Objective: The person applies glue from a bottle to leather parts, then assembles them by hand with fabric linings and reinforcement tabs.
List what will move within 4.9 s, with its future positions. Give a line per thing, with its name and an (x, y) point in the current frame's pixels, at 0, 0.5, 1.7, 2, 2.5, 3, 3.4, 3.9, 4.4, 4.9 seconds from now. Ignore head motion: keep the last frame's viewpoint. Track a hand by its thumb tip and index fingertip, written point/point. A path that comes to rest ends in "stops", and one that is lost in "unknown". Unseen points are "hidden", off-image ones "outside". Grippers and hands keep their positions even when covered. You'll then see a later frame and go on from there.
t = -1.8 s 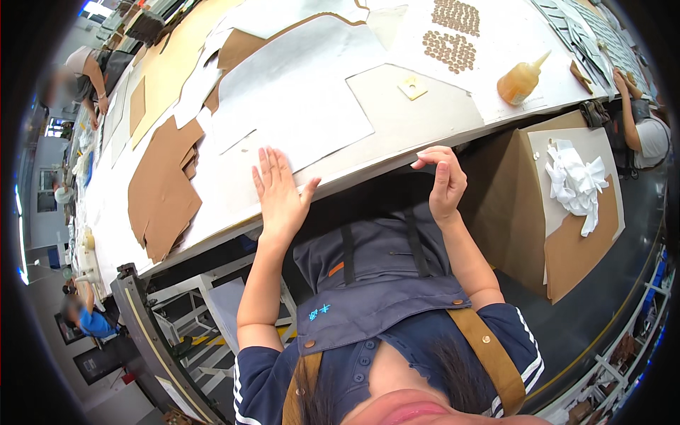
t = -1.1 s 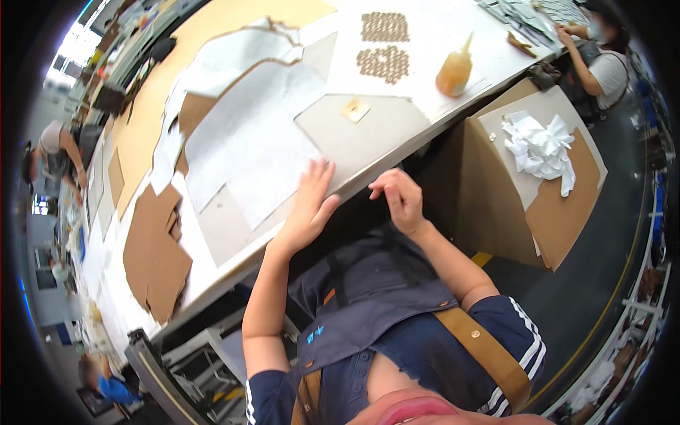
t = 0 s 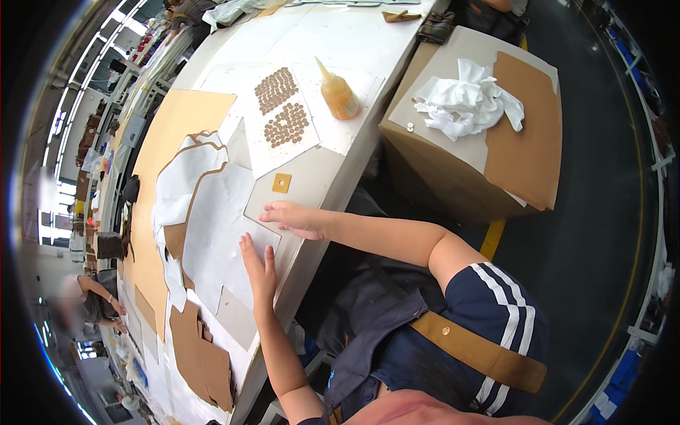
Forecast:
brown leather panel with white lining: (221, 228) (221, 222) (148, 220) (235, 252) (241, 253) (249, 257) stops
left hand: (273, 247)/(248, 234) (274, 249)/(244, 237) (153, 318)/(150, 294) (264, 303)/(270, 285) (264, 284)/(257, 271) (272, 283)/(262, 267) (271, 288)/(261, 270) (274, 287)/(265, 268) (275, 286)/(265, 267) (264, 288)/(259, 267)
right hand: (258, 217)/(263, 209) (245, 219)/(250, 224) (229, 213)/(223, 209) (263, 203)/(265, 172) (275, 252)/(265, 254) (277, 258)/(268, 259) (276, 255)/(265, 257) (278, 258)/(270, 260) (277, 254)/(266, 261) (284, 265)/(269, 263)

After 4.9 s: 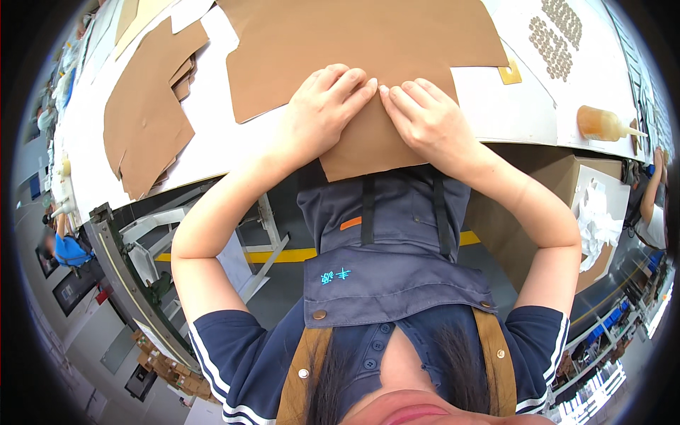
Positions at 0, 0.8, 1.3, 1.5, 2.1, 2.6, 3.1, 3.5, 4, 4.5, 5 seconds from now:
brown leather panel with white lining: (367, 51) (362, 54) (361, 51) (363, 51) (356, 46) (357, 51) (362, 47) (359, 41) (382, 34) (395, 32) (380, 42)
left hand: (343, 104)/(374, 81) (356, 114)/(373, 84) (354, 116)/(373, 84) (354, 119)/(371, 85) (345, 102)/(370, 80) (357, 110)/(376, 87) (361, 111)/(373, 87) (354, 116)/(371, 89) (344, 106)/(370, 86) (347, 104)/(368, 81) (358, 103)/(368, 82)
right hand: (405, 116)/(394, 95) (405, 107)/(396, 92) (405, 102)/(391, 92) (411, 99)/(396, 89) (409, 111)/(393, 90) (408, 103)/(400, 86) (408, 103)/(395, 84) (406, 96)/(389, 84) (393, 106)/(392, 100) (392, 107)/(385, 98) (479, 116)/(472, 100)

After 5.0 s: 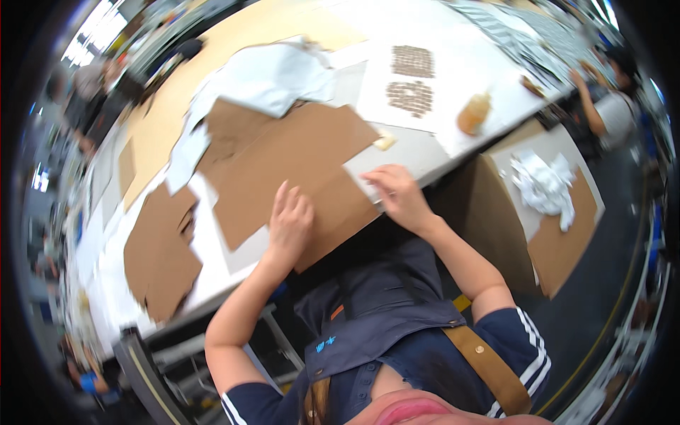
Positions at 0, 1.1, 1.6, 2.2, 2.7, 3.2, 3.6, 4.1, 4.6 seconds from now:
brown leather panel with white lining: (292, 170) (299, 171) (149, 224) (161, 243) stops
brown leather panel with white lining: (260, 85) (260, 85) (260, 85) (260, 85) (264, 89) (259, 69) (302, 167) (306, 173) (311, 169)
yellow square template with hole: (385, 140) (385, 140) (385, 140) (385, 140) (385, 140) (385, 140) (385, 140) (385, 140) (406, 151)
left hand: (307, 214)/(308, 198) (229, 184)/(227, 180) (96, 241)/(83, 255) (240, 131)/(223, 113) (225, 115)/(218, 120) (198, 77)/(212, 70) (284, 238)/(289, 228) (310, 185)/(297, 166) (287, 152)/(279, 151)
right hand: (381, 183)/(370, 176) (401, 160)/(395, 142) (403, 159)/(395, 141) (406, 161)/(398, 141) (403, 165)/(396, 146) (403, 165)/(396, 146) (394, 155)/(398, 133) (387, 152)/(395, 129) (412, 157)/(416, 132)

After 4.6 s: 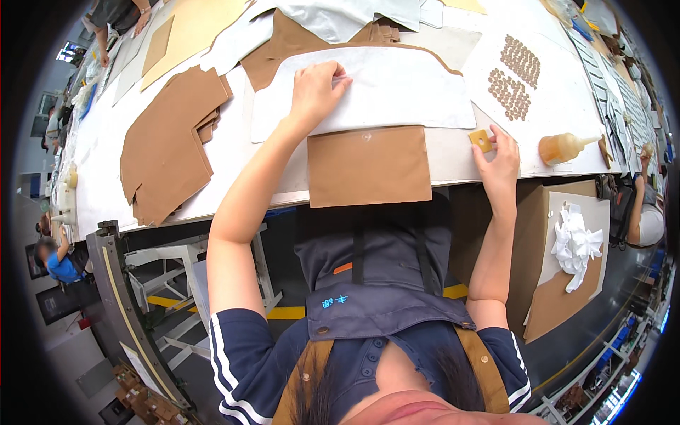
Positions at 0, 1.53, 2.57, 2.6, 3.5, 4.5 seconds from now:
yellow square template with hole: (481, 140) (365, 135) (363, 136) (365, 136) (369, 135) (361, 134)
small thin white round tab: hidden hidden hidden hidden (524, 120) (444, 144)
left hand: (350, 81)/(341, 76) (356, 148)/(359, 130) (352, 160)/(360, 144) (351, 159)/(359, 145) (350, 154)/(357, 142) (434, 148)/(434, 135)
right hand: (480, 146)/(494, 125) (379, 150)/(379, 99) (418, 136)/(416, 113) (441, 127)/(441, 110) (525, 121)/(525, 117) (464, 152)/(460, 143)

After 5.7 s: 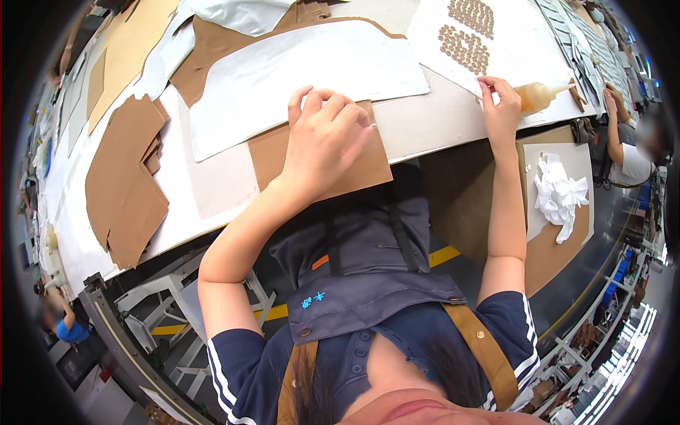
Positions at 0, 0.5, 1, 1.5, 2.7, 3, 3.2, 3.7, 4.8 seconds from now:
small round disc: hidden (475, 79) (409, 111) (379, 112) (346, 110) (324, 114) (318, 118) (315, 128) hidden
small thin white round tab: (373, 125) (371, 126) (370, 84) (363, 88) (301, 132) (318, 151) (323, 155) stops
left hand: (362, 128)/(359, 125) (361, 129)/(358, 126) (376, 112)/(366, 92) (375, 114)/(358, 90) (305, 152)/(293, 136) (317, 173)/(308, 154) (321, 172)/(313, 158) stops
right hand: (482, 83)/(481, 81) (475, 82)/(476, 81) (430, 122)/(416, 108) (401, 133)/(383, 116) (353, 113)/(356, 108) (335, 109)/(334, 103) (328, 113)/(327, 107) (324, 120)/(323, 114) (337, 136)/(323, 129)

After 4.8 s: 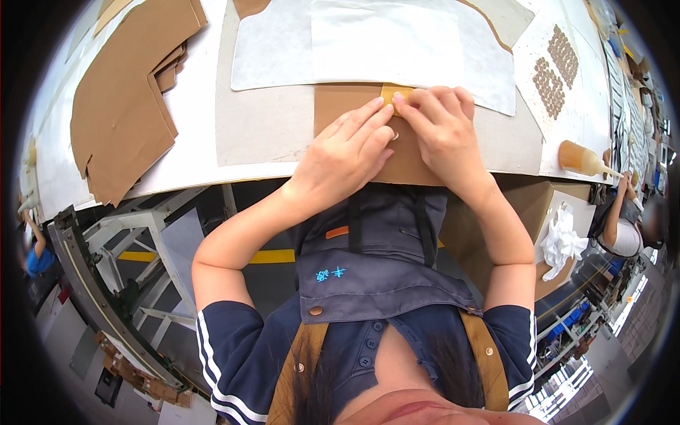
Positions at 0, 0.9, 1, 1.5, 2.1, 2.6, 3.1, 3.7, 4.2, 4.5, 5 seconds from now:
brown leather panel with white lining: (385, 64) (385, 64) (385, 64) (370, 51) (362, 11) (364, 12) (369, 12) (379, 23) (381, 33) (382, 34) (384, 40)
yellow square template with hole: (395, 99) (488, 99) (509, 119) (514, 127) stops
glue squeeze bottle: (579, 158) (579, 158) (579, 158) (579, 158) (577, 153) (583, 134) (453, 30) outside (391, 1) (389, 1) (390, 11)
small thin white round tab: (395, 136) (378, 111) (381, 99) hidden hidden hidden hidden hidden hidden hidden hidden
left hand: (384, 148)/(386, 136) (366, 128)/(371, 111) (367, 122)/(370, 98) outside outside outside outside outside outside stops
right hand: (416, 119)/(406, 105) (504, 105)/(489, 103) (521, 123)/(512, 117) (568, 176)/(570, 162) (581, 170)/(567, 133) (588, 150)/(589, 126) (469, 41)/(489, 8) outside outside outside (405, 5)/outside

